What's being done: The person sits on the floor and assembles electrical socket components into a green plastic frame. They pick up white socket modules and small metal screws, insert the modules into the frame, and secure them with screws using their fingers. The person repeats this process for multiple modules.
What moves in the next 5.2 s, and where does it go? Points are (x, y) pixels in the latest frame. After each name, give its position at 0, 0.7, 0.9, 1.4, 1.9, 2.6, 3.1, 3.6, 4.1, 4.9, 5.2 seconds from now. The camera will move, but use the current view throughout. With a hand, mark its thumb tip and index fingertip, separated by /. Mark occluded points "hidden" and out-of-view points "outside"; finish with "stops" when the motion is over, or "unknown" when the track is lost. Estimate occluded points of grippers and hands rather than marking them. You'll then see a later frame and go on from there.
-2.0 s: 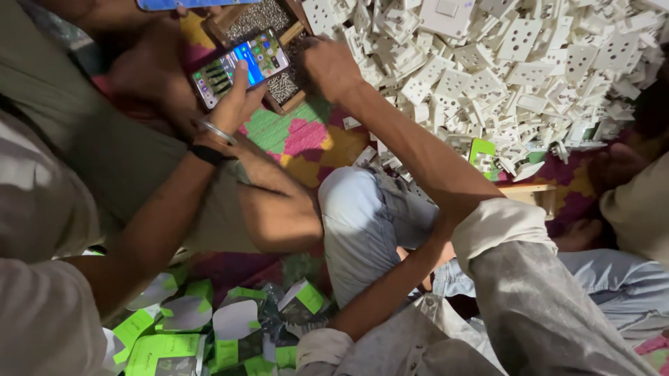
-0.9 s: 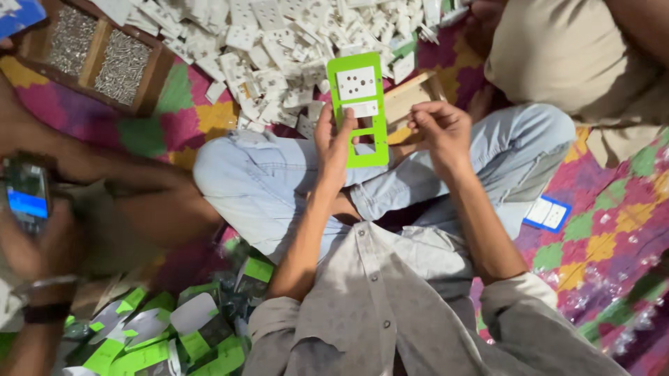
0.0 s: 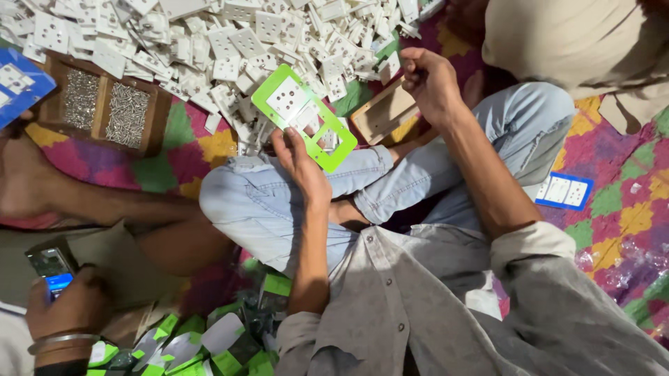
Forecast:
green plastic socket frame: (304, 118) (288, 121) (251, 133) (230, 151) (237, 147) (274, 133) (317, 120) (326, 119) (329, 118) (350, 111) (346, 114)
white switch module: hidden hidden (346, 133) hidden hidden (366, 126) (338, 136) (338, 129) (342, 129) (357, 122) (352, 125)
left hand: (289, 131)/(293, 125) (294, 138)/(272, 133) (273, 147)/(236, 147) (262, 154)/(223, 157) (266, 154)/(228, 157) (300, 145)/(263, 137) (319, 143)/(301, 135) (327, 145)/(309, 135) (333, 144)/(313, 134) (356, 135)/(335, 119) (348, 127)/(332, 117)
right hand: (413, 55)/(403, 54) (368, 100)/(363, 110) (356, 118)/(360, 117) (326, 115)/(327, 100) (318, 113)/(327, 96) (375, 139)/(378, 114) (361, 141)/(342, 119) (361, 119)/(357, 91) (369, 119)/(364, 110) (369, 115)/(378, 122) (371, 117)/(375, 123)

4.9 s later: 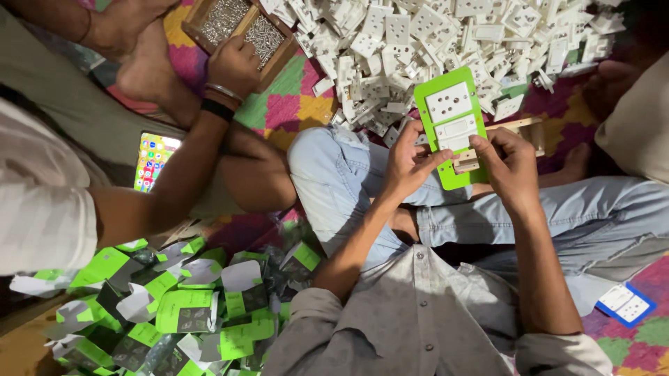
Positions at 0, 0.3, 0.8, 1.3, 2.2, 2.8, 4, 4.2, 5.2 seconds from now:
green plastic socket frame: (455, 127) (449, 129) (440, 130) (437, 133) (440, 136) (447, 138) (445, 136) (460, 147) (508, 154)
white switch module: (458, 140) (451, 140) (447, 138) (442, 145) (445, 148) (448, 150) (455, 145) (468, 153) hidden
left hand: (450, 152)/(436, 129) (445, 142)/(432, 126) (440, 139)/(427, 126) (438, 146)/(422, 134) (442, 151)/(424, 138) (446, 157)/(431, 145) (456, 164)/(403, 113) (465, 201)/(467, 139) (496, 180)/(495, 164)
right hand: (474, 138)/(477, 149) (473, 141)/(472, 148) (499, 170)/(501, 154) (482, 156)/(495, 138) (468, 151)/(478, 144) (462, 155)/(474, 148) (490, 149)/(473, 156) (501, 146)/(489, 159) (551, 89)/(533, 95)

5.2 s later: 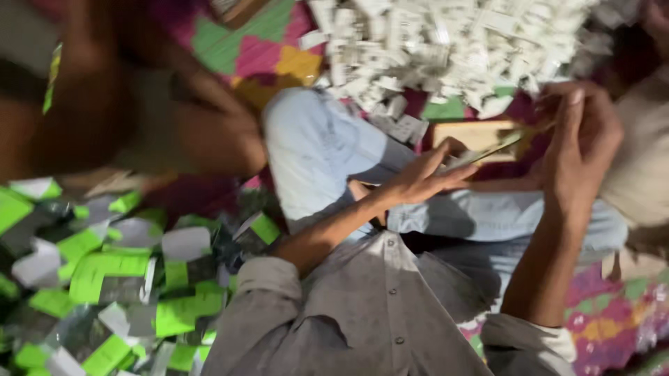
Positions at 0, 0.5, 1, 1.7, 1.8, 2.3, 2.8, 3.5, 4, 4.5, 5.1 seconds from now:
green plastic socket frame: (486, 151) (502, 118) (484, 133) (451, 133) (449, 127) (425, 117) (415, 119) (421, 124) (420, 124) (432, 134) (412, 111)
white switch module: hidden hidden hidden hidden hidden (428, 113) (417, 117) (424, 124) (423, 123) (433, 134) (415, 109)
small metal screw: hidden hidden hidden hidden hidden (461, 118) (436, 121) (441, 127) (442, 126) hidden hidden
left hand: (471, 175)/(470, 159) (458, 145)/(464, 141) outside (448, 107)/(477, 122) (447, 104)/(478, 117) (408, 100)/(441, 115) (397, 104)/(420, 106) (407, 111)/(428, 123) (407, 113)/(425, 119) (412, 120)/(434, 127) (383, 98)/(417, 103)
right hand: (555, 95)/(533, 98) outside outside outside outside (465, 128)/(465, 120) (439, 126)/(441, 120) (443, 131)/(451, 124) (443, 129)/(453, 125) (457, 123)/(474, 112) (419, 149)/(447, 118)

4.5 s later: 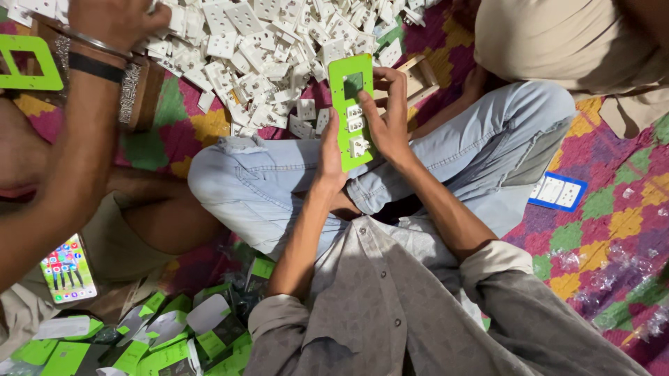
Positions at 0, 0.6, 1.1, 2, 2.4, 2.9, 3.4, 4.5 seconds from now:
green plastic socket frame: (353, 112) (321, 105) (320, 106) (320, 105) (340, 97) (356, 76) (367, 75) (364, 81)
white switch module: (354, 112) (322, 102) (321, 104) (321, 103) (340, 96) hidden hidden hidden
left hand: (328, 111)/(357, 103) (292, 110)/(325, 95) (289, 106)/(325, 91) (292, 109)/(332, 94) (339, 101)/(326, 84) (354, 91)/(347, 80) (385, 105)/(379, 90) (368, 95)/(352, 84)
right hand: (365, 91)/(374, 71) (343, 134)/(349, 93) (340, 138)/(343, 99) (345, 140)/(351, 94) (358, 110)/(352, 86) (164, 78)/(149, 74) (131, 72)/(127, 71) (113, 33)/(125, 38)

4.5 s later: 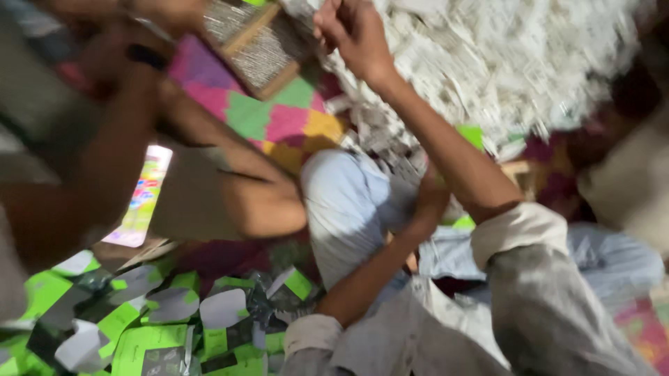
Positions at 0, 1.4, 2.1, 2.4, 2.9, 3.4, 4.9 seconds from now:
green plastic socket frame: (466, 157) (440, 173) (442, 177) (443, 175) (439, 174) (456, 182) (551, 160)
white switch module: hidden (440, 174) (442, 177) (443, 177) (441, 175) (457, 180) hidden
left hand: (465, 171)/(450, 152) (444, 179)/(436, 162) (446, 181)/(440, 163) (447, 182)/(440, 161) (439, 176)/(432, 156) (455, 238)/(472, 177) (499, 193)/(484, 182)
right hand: (311, 6)/(315, 16) (463, 185)/(465, 178) (460, 189)/(464, 186) (458, 189)/(464, 184) (463, 187)/(469, 174) (486, 181)/(482, 177) (260, 68)/(254, 54)

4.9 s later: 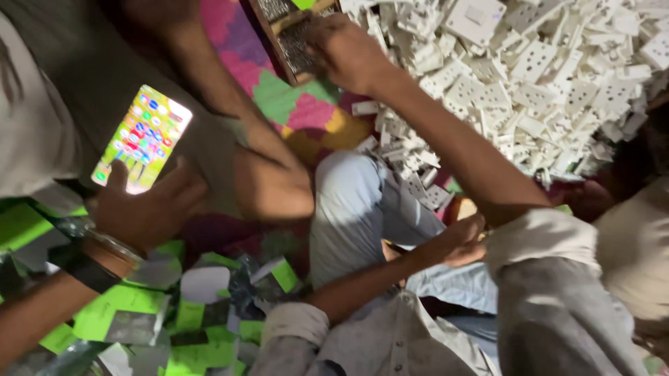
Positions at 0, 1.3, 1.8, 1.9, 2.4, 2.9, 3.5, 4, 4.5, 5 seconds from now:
green plastic socket frame: (562, 210) (491, 181) (472, 206) (467, 208) (460, 203) stops
small metal screw: hidden hidden (503, 221) (491, 219) (478, 218) stops
left hand: (506, 231)/(492, 218) (408, 176)/(422, 171) (455, 193)/(480, 208) (448, 194)/(473, 209) (441, 191)/(466, 205) (442, 190)/(465, 202) stops
right hand: (306, 53)/(303, 38) (395, 76)/(398, 59) (508, 227)/(506, 221) (494, 225)/(493, 219) (481, 223)/(485, 216) (474, 222)/(481, 216) (474, 223)/(482, 218) (473, 222)/(477, 216) (473, 222)/(477, 216) (475, 222)/(483, 218)

